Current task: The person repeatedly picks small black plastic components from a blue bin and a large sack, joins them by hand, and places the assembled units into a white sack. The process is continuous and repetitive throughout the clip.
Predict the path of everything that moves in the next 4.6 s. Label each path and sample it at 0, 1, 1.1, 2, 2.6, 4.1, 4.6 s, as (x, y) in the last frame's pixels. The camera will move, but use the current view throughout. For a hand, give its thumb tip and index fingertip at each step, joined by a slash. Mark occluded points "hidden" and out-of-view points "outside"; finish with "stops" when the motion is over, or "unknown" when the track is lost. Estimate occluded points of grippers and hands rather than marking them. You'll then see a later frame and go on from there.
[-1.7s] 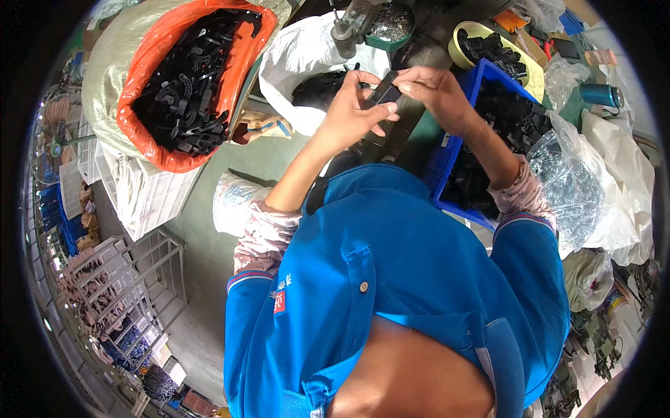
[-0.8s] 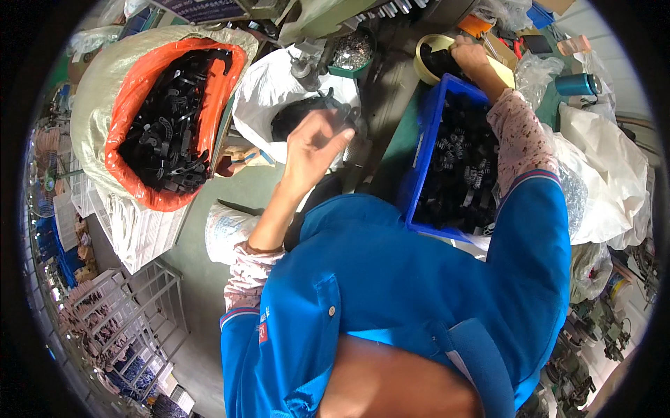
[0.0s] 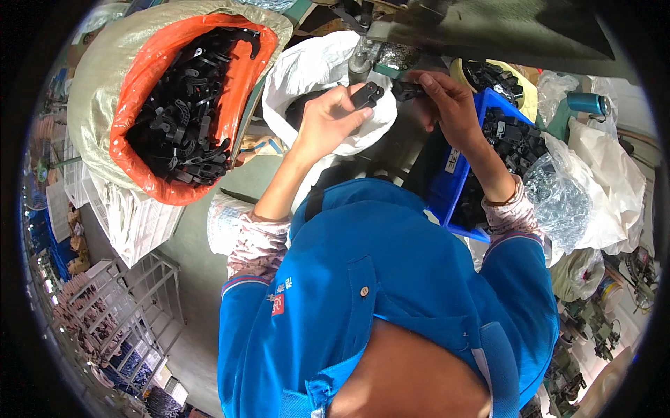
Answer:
curved black plastic lever: (362, 97) (349, 82) (349, 81) (359, 61) (361, 53) hidden hidden
black plastic clip: (406, 90) (379, 79) (378, 77) (387, 63) (390, 58) hidden hidden
curved black plastic lever: hidden hidden hidden hidden hidden (237, 99) (383, 132)
left hand: (367, 113)/(348, 116) (346, 98)/(329, 92) (344, 96)/(343, 85) (351, 69)/(361, 48) (339, 66)/(337, 56) (213, 100)/(204, 100) (370, 132)/(368, 127)
right hand: (427, 82)/(409, 80) (383, 84)/(380, 73) (381, 84)/(378, 70) (382, 66)/(382, 56) (413, 60)/(411, 48) (372, 48)/(368, 48) (410, 141)/(415, 128)

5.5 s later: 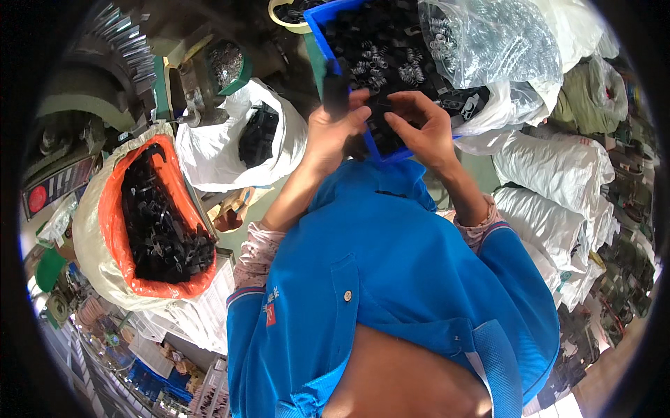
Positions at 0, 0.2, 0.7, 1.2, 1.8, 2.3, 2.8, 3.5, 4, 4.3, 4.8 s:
curved black plastic lever: (335, 96) (330, 103) (294, 85) (354, 53) (363, 53) (357, 57) (359, 56) (372, 61) (347, 63) (339, 68) (282, 95)
small black plastic insert: (381, 109) (363, 106) (334, 95) hidden hidden hidden hidden hidden (374, 78) (352, 84) (313, 98)
small metal spring: hidden hidden (388, 65) (389, 66) (393, 67) (389, 68) (393, 77) (397, 75) (401, 67) (365, 63) (312, 88)
left hand: (363, 113)/(362, 98) (357, 118)/(353, 96) (324, 99)/(327, 83) (378, 68)/(377, 64) (388, 67)/(386, 65) (381, 67)/(382, 70) (383, 71)/(384, 75) (393, 76)/(389, 78) (369, 81)/(371, 67) (363, 96)/(354, 69) (308, 107)/(293, 92)
right hand: (389, 116)/(390, 98) (377, 108)/(372, 94) (393, 62)/(393, 56) (402, 59)/(396, 64) (401, 65)/(395, 63) (394, 71)/(389, 65) (395, 75)/(388, 68) (402, 70)/(394, 61) (406, 70)/(401, 59) (376, 74)/(368, 64) (315, 97)/(297, 99)

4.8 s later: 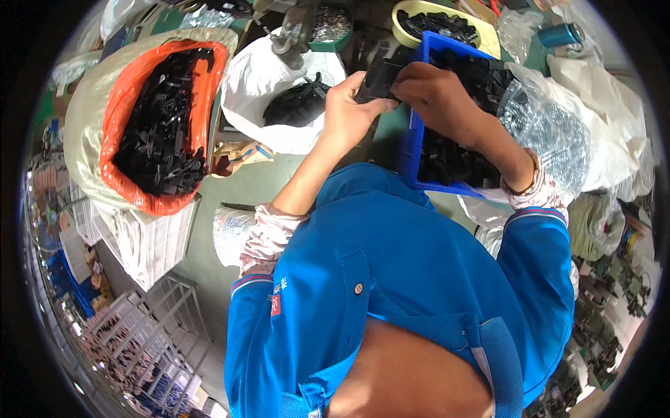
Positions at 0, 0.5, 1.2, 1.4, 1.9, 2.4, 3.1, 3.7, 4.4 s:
curved black plastic lever: (377, 80) (333, 90) (318, 91) (314, 87) (345, 103) (356, 100) (367, 95) (324, 85) (288, 81)
small black plastic insert: (398, 100) (360, 91) (357, 91) (370, 78) (366, 63) (368, 75) (378, 83) hidden hidden
small metal spring: (406, 93) (354, 89) (342, 95) (356, 86) (354, 78) (362, 84) hidden hidden hidden
black plastic clip: hidden hidden hidden hidden hidden hidden hidden (422, 9) (316, 61)
left hand: (391, 104)/(387, 85) (354, 100)/(348, 81) (339, 99)/(335, 90) (331, 99)/(324, 84) (343, 109)/(349, 95) (352, 108)/(359, 95) (367, 102)/(357, 98) (325, 91)/(316, 102) (290, 96)/(274, 101)
right hand: (407, 100)/(393, 92) (372, 80)/(362, 94) (371, 90)/(362, 79) (386, 75)/(373, 66) (382, 54)/(372, 51) (380, 67)/(373, 64) (394, 70)/(383, 64) (425, 4)/outside (327, 55)/(319, 49)

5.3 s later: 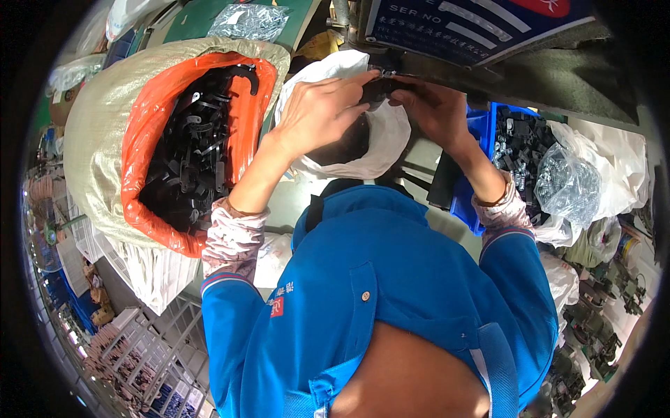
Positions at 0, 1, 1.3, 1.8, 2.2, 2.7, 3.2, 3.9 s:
curved black plastic lever: (374, 91) (371, 81) (368, 82) (330, 120) hidden hidden hidden hidden
black plastic clip: (399, 85) (399, 82) (398, 80) (359, 126) hidden hidden hidden hidden
curved black plastic lever: hidden hidden hidden hidden hidden (191, 176) (195, 190) (469, 162)
left hand: (361, 108)/(370, 81) (359, 99)/(353, 89) (353, 99)/(349, 88) (310, 122)/(302, 103) (219, 169)/(203, 158) (201, 172)/(183, 166) (168, 189)/(167, 170) (486, 178)/(486, 166)
right hand: (399, 95)/(395, 78) (405, 75)/(403, 64) (405, 66)/(404, 56) (417, 59)/(414, 51) (410, 64)/(409, 57) (393, 73)/(389, 73) (363, 82)/(365, 82) (511, 196)/(516, 188)

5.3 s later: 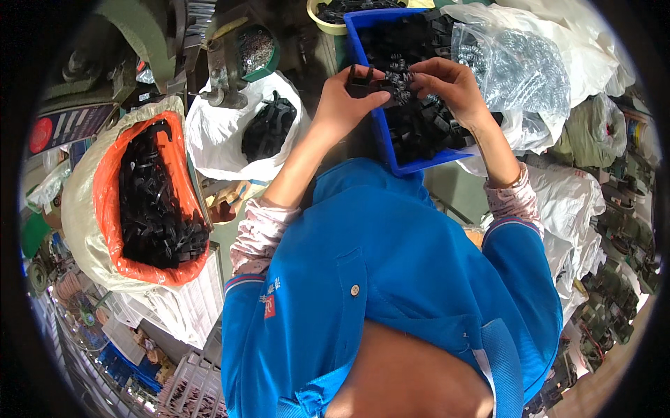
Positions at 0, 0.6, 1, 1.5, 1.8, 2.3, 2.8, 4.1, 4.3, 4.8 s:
curved black plastic lever: (361, 85) (354, 90) (281, 117) (253, 148) (247, 143) (284, 142) (297, 142) (283, 122) (263, 120) (245, 112)
small black plastic insert: (381, 86) (376, 90) (318, 101) (279, 114) (282, 107) (290, 91) (294, 111) hidden hidden hidden
small metal spring: (403, 77) (345, 84) (303, 92) (268, 126) (272, 118) (288, 108) (295, 126) hidden hidden hidden
black plastic clip: hidden hidden hidden hidden hidden hidden hidden outside outside (263, 81)
left hand: (385, 96)/(378, 80) (381, 100)/(372, 79) (309, 102)/(296, 95) (266, 131)/(263, 132) (269, 125)/(270, 124) (293, 142)/(288, 120) (309, 147)/(302, 122) (289, 136)/(280, 144) (275, 132)/(267, 143) (254, 127)/(244, 137)
right hand: (418, 76)/(411, 71) (385, 92)/(377, 82) (330, 99)/(321, 93) (292, 110)/(280, 104) (293, 98)/(284, 97) (296, 77)/(290, 79) (296, 98)/(291, 96) outside outside (272, 69)/(261, 66)

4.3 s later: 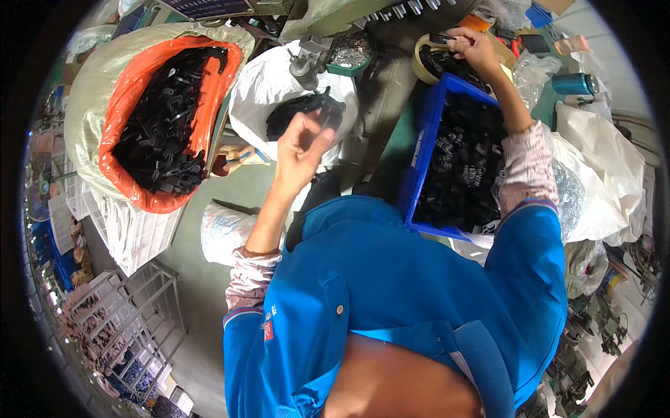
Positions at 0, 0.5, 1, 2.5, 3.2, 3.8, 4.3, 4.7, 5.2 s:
curved black plastic lever: (330, 116) (320, 99) (296, 90) (291, 58) (289, 55) hidden hidden hidden hidden
black plastic clip: (440, 39) (358, 86) (322, 76) (333, 57) (310, 47) hidden hidden hidden hidden
curved black plastic lever: hidden hidden hidden hidden hidden hidden (167, 160) (230, 128) (374, 121)
left hand: (334, 133)/(320, 137) (319, 117)/(305, 119) (294, 107)/(277, 107) (277, 72)/(279, 62) (278, 74)/(279, 61) (190, 169)/(191, 152) (169, 167)/(166, 156) (192, 157)/(220, 120) (357, 153)/(375, 127)
right hand: (450, 44)/(448, 38) (375, 83)/(364, 72) (333, 78)/(327, 69) (355, 57)/(351, 47) (372, 62)/(376, 47) (395, 42)/(392, 39) (315, 48)/(312, 44) (305, 61)/(307, 56) (447, 105)/(448, 94)

